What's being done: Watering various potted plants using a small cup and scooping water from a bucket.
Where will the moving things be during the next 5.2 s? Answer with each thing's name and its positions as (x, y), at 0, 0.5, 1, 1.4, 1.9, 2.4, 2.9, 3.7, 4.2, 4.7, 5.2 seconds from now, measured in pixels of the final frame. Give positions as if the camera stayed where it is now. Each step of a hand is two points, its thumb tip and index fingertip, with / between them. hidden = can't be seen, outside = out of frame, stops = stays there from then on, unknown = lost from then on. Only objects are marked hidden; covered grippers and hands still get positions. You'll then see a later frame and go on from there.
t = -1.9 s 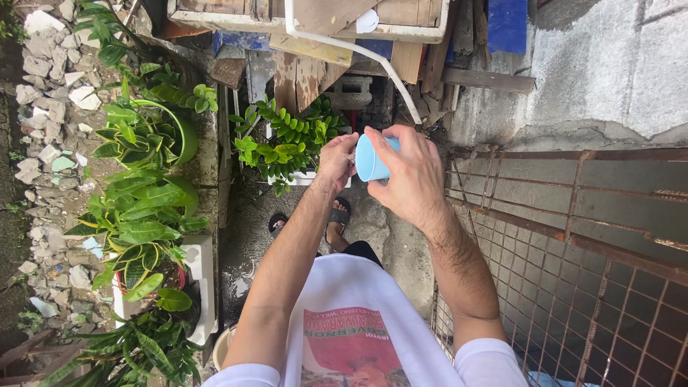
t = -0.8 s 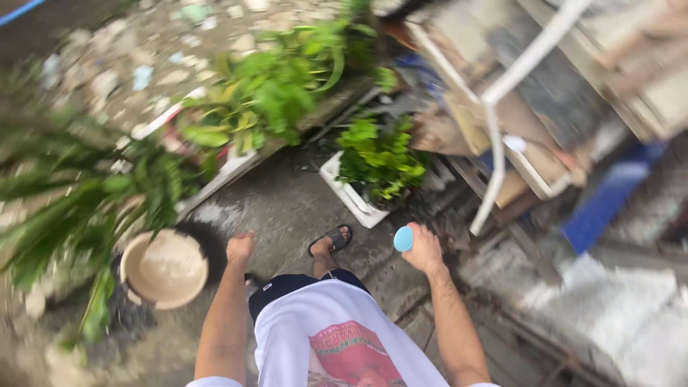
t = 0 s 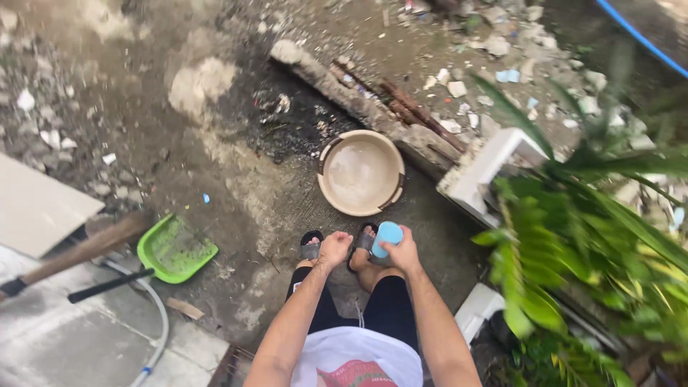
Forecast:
light blue plastic cup: (387, 238) (381, 209) (412, 164) (464, 210) (669, 314) outside outside outside outside outside outside
left hand: (354, 236)/(349, 235) (365, 196)/(360, 193) (353, 203)/(348, 200) (409, 221)/(400, 219) (564, 238)/(560, 239) outside outside outside outside outside outside
right hand: (379, 244)/(399, 225) (378, 200)/(378, 211) (399, 170)/(424, 157) (447, 214)/(477, 200) (637, 338)/outside outside outside outside outside outside outside

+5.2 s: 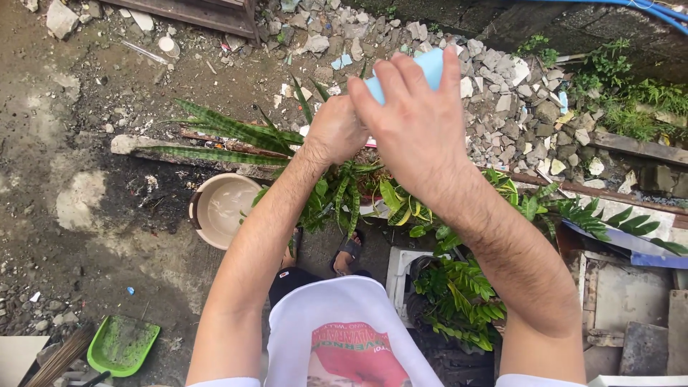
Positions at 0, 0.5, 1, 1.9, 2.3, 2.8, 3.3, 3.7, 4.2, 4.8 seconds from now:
light blue plastic cup: (409, 77) (394, 169) (339, 266) (284, 242) (287, 240) (283, 245) (288, 215) (279, 253) outside outside
beige basin with brown handles: (229, 212) (229, 212) (229, 212) (266, 220) (263, 223) (264, 233) (272, 232) (244, 241) stops
left hand: (371, 122)/(367, 111) (265, 184)/(249, 156) (184, 298)/(181, 296) (266, 246)/(256, 261) (269, 255)/(267, 251) (267, 267)/(265, 263) (270, 265)/(258, 269) (273, 276)/(269, 273) (337, 340)/(340, 340) outside
right hand: (382, 119)/(357, 78) (400, 190)/(389, 144) (336, 285)/(338, 251) (280, 244)/(286, 229) (282, 244)/(288, 230) (275, 242)/(283, 238) (282, 222)/(291, 206) (271, 262)/(285, 241) outside outside

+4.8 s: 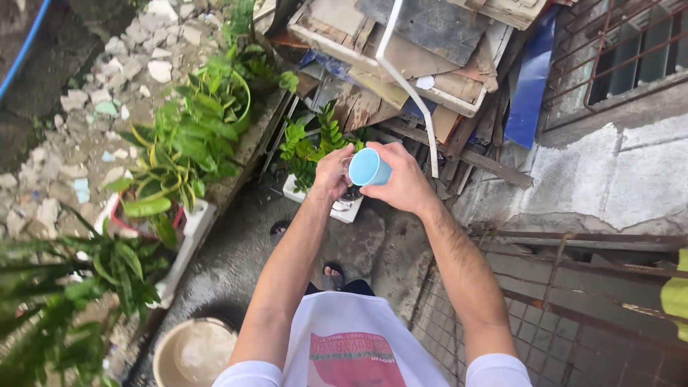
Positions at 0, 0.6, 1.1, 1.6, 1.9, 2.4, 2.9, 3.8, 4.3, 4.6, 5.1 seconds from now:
light blue plastic cup: (369, 168) (390, 97) (448, 106) (459, 114) (458, 116) (471, 117) (432, 151) (238, 323) (221, 318) (245, 323) (179, 334)
left hand: (346, 144)/(351, 151) (370, 95)/(363, 110) (425, 114)/(427, 120) (430, 125)/(434, 129) (424, 129)/(426, 131) (423, 138)/(420, 141) (331, 191)/(320, 186) outside (218, 370)/(219, 368) (214, 355)/(215, 353) (227, 343)/(231, 341)
right hand: (364, 192)/(369, 144) (381, 120)/(394, 75) (441, 126)/(453, 82) (455, 133)/(462, 92) (454, 135)/(459, 95) (459, 129)/(453, 101) (429, 168)/(422, 132) (243, 335)/(231, 309) (214, 322)/(216, 308) (235, 327)/(244, 324) (184, 343)/(170, 327)

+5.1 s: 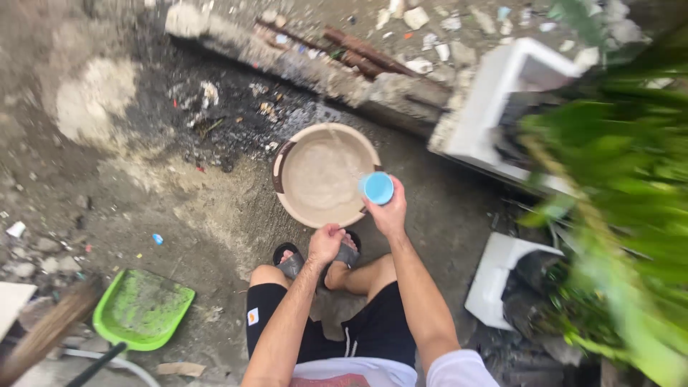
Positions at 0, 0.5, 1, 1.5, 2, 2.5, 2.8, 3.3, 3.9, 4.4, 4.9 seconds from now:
light blue plastic cup: (376, 188) outside outside outside hidden hidden hidden outside outside (485, 228) (355, 186)
left hand: (343, 230)/(338, 226) (526, 304)/(516, 287) outside (538, 186)/(525, 147) outside outside outside outside outside/(672, 249) (338, 269)/(332, 268) (316, 231)/(313, 229)
right hand: (363, 196)/(386, 175) outside outside outside unknown

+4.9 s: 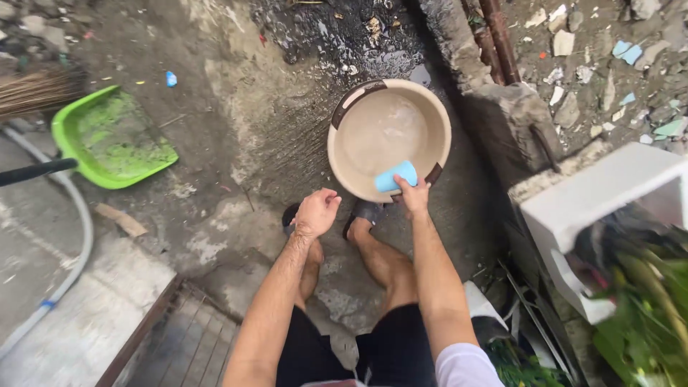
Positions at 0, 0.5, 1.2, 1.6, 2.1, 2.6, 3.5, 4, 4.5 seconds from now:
light blue plastic cup: (396, 177) (385, 163) (508, 287) outside outside outside outside outside outside
left hand: (338, 199)/(333, 195) (348, 170)/(345, 166) (415, 263)/(408, 255) outside/(554, 382) outside outside outside outside outside
right hand: (393, 175)/(398, 171) (384, 156)/(391, 156) (482, 291)/(531, 279) outside outside outside outside outside outside

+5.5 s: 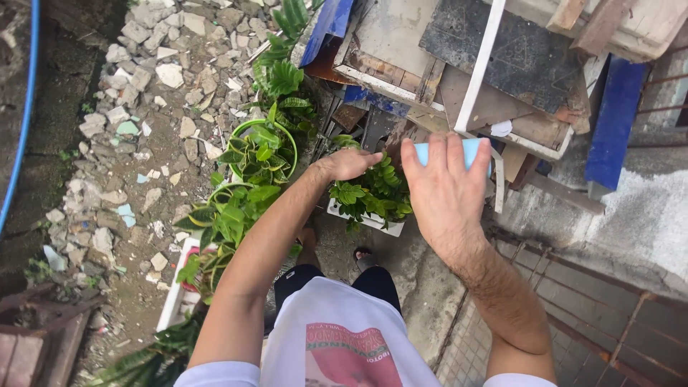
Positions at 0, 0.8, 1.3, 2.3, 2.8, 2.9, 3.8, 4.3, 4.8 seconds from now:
light blue plastic cup: (451, 155) (308, 277) outside (246, 331) outside outside outside outside (19, 376)
left hand: (380, 157)/(375, 155) outside outside outside/(288, 386) outside outside (156, 345)/(174, 344) (80, 288)/(101, 284) (88, 272)/(102, 275)
right hand: (422, 171)/(412, 138) (317, 292)/(299, 262) outside/(237, 384) (250, 336)/(242, 328) outside outside outside outside outside

